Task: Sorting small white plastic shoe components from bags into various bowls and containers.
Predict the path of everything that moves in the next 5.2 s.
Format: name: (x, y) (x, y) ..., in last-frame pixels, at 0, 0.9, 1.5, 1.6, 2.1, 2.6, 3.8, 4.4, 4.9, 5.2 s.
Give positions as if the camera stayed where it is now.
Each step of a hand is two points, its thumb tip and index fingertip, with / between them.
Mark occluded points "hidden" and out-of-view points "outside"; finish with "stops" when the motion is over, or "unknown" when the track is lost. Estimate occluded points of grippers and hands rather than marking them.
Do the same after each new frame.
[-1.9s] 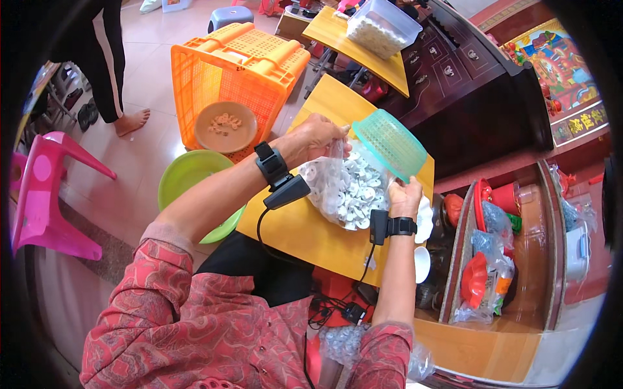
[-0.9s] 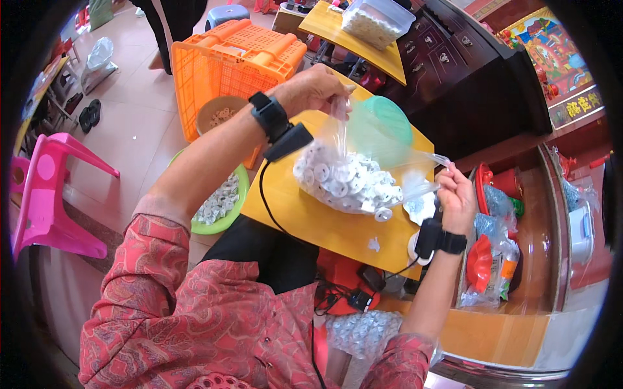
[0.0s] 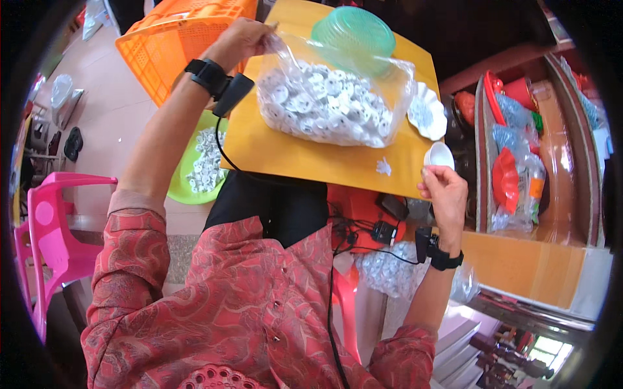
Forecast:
clear bag of white plastic discs: (329, 102) (303, 107) (303, 116) (292, 115) (300, 117) (304, 124) (318, 108) (328, 109) stops
small white plastic disc: hidden hidden hidden hidden hidden hidden hidden (373, 192) (360, 147) hidden
left hand: (276, 22)/(276, 31) (225, 44)/(235, 47) (224, 43)/(237, 42) (215, 46)/(226, 43) (227, 42)/(232, 46) (228, 48)/(235, 46) (242, 40)/(254, 46) (269, 31)/(270, 40) (291, 60)/(266, 59) (317, 95)/(300, 96)
right hand: (426, 171)/(425, 171) (353, 266)/(348, 262) (319, 284)/(317, 281) (317, 285)/(316, 280) (307, 275)/(305, 270) (307, 274)/(305, 270) (322, 289)/(322, 286) (376, 204)/(385, 185) (379, 115)/(418, 110) (357, 122)/(383, 115)

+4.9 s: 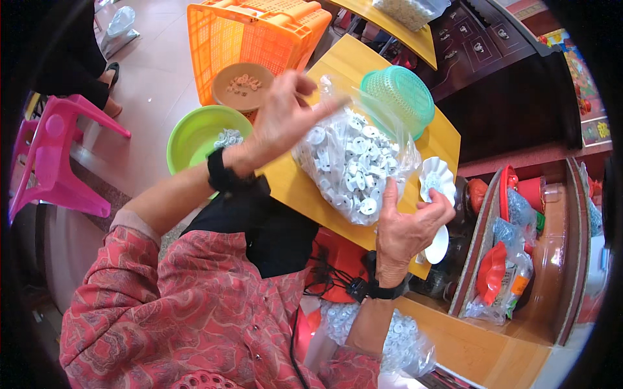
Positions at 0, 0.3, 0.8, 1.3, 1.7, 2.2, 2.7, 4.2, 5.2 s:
clear bag of white plastic discs: (354, 163) (354, 164) (350, 156) (338, 174) (329, 175) (324, 173) (317, 172) (329, 170) (332, 178)
left hand: (338, 103)/(315, 92) (347, 144)/(332, 139) (371, 72)/(367, 82) (355, 65)/(351, 75) (356, 75)/(355, 91) (376, 86)/(369, 96) (343, 55)/(351, 71) (264, 110)/(276, 92) (325, 152)/(340, 145)
right hand: (396, 183)/(433, 189) (373, 183)/(399, 183) (474, 170)/(468, 172) (464, 176)/(458, 182) (462, 177)/(456, 180) (464, 176)/(456, 179) (463, 176)/(456, 182) (449, 211)/(447, 215) (386, 192)/(392, 183)

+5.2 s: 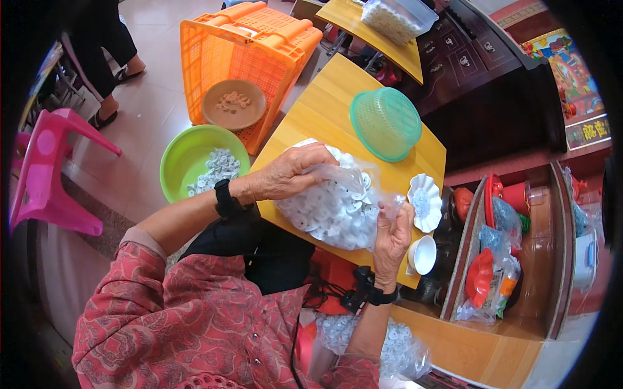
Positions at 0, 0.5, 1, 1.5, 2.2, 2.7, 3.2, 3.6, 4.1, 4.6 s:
left hand: (322, 178)/(335, 171) (344, 174)/(354, 172) (354, 186)/(374, 173) (354, 189)/(363, 172) (358, 179)/(361, 174) (364, 171)/(366, 166) (328, 159)/(329, 157) (363, 164)/(364, 164) (347, 182)/(348, 177) (360, 193)/(353, 188)
right hand: (378, 212)/(384, 204) (384, 191)/(376, 192) (359, 188)/(347, 189) (378, 175)/(358, 182) (368, 199)/(365, 190) (369, 206)/(369, 206) (356, 232)/(359, 231) (377, 205)/(375, 205) (366, 200)/(365, 205) (368, 183)/(374, 177)

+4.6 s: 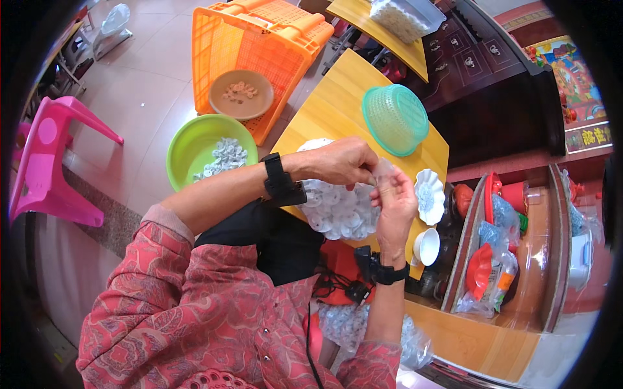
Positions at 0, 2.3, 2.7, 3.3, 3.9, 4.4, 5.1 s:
left hand: (375, 184)/(368, 179) (354, 180)/(361, 173) (354, 180)/(362, 177) (351, 177)/(364, 176) (348, 178)/(354, 178) (348, 176)/(348, 172) (344, 174)/(349, 173)
right hand: (382, 175)/(386, 170) (365, 185)/(362, 178) (364, 188)/(364, 183) (360, 180)/(364, 181) (359, 189)/(365, 186) (354, 190)/(361, 190) (356, 210)/(370, 190)

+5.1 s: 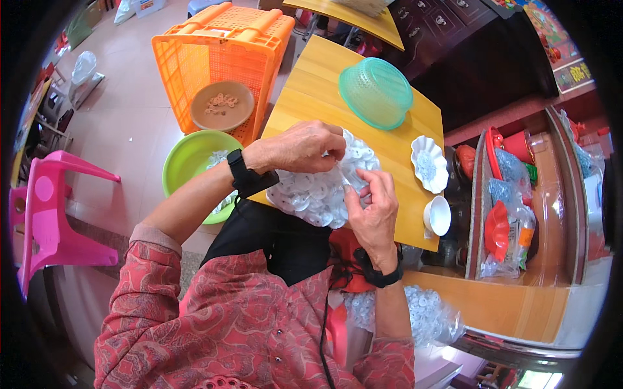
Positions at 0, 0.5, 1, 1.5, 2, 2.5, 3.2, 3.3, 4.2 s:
clear bag of white plastic discs: (319, 181) (321, 182) (314, 176) (349, 180) (405, 285) (366, 354) (352, 352) (351, 350) (356, 336)
left hand: (329, 159)/(334, 157) (328, 161)/(339, 155) (321, 257)/(324, 250) (298, 258)/(300, 248) (303, 251)/(301, 247) (302, 243)/(298, 243) (298, 233)/(293, 236) (298, 232)/(293, 235) (298, 225)/(292, 228)
right hand: (350, 193)/(360, 170) (338, 169)/(341, 154) (342, 173)/(345, 166) (388, 177)/(392, 170) (441, 306)/(445, 301) (380, 369)/(381, 368) (356, 360)/(351, 362) (356, 357)/(353, 359) (358, 341)/(359, 341)

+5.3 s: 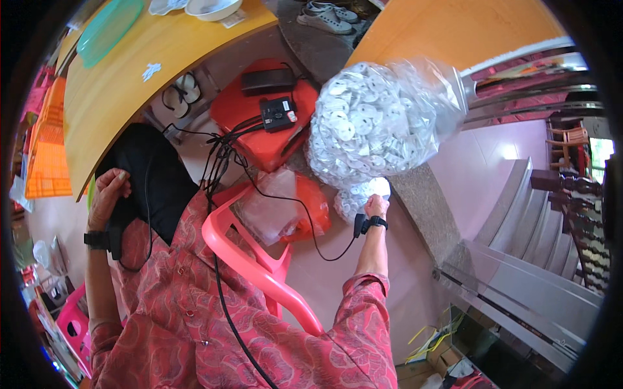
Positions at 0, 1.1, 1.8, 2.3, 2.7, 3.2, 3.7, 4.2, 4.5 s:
clear bag of white plastic discs: (361, 197) (370, 200) (333, 203) (333, 203) hidden hidden hidden hidden hidden
lime green basin with white parts: (92, 194) (92, 194) (92, 194) (92, 194) (92, 194) (92, 194) (102, 209) (100, 210) (96, 214)
left hand: (123, 173)/(127, 178) (122, 175)/(127, 180) (122, 184)/(127, 180) (113, 188)/(120, 183) (99, 192)/(108, 186) (142, 212)/(145, 215) (150, 210)/(160, 215) (145, 214)/(150, 213) (141, 216)/(144, 214)
right hand: (369, 197)/(368, 196) (348, 213)/(348, 214) (118, 300)/(113, 297) (132, 371)/(130, 369) (142, 355)/(134, 369) (135, 354)/(131, 358) (131, 348)/(130, 352) (119, 321)/(121, 340) (96, 284)/(95, 287)

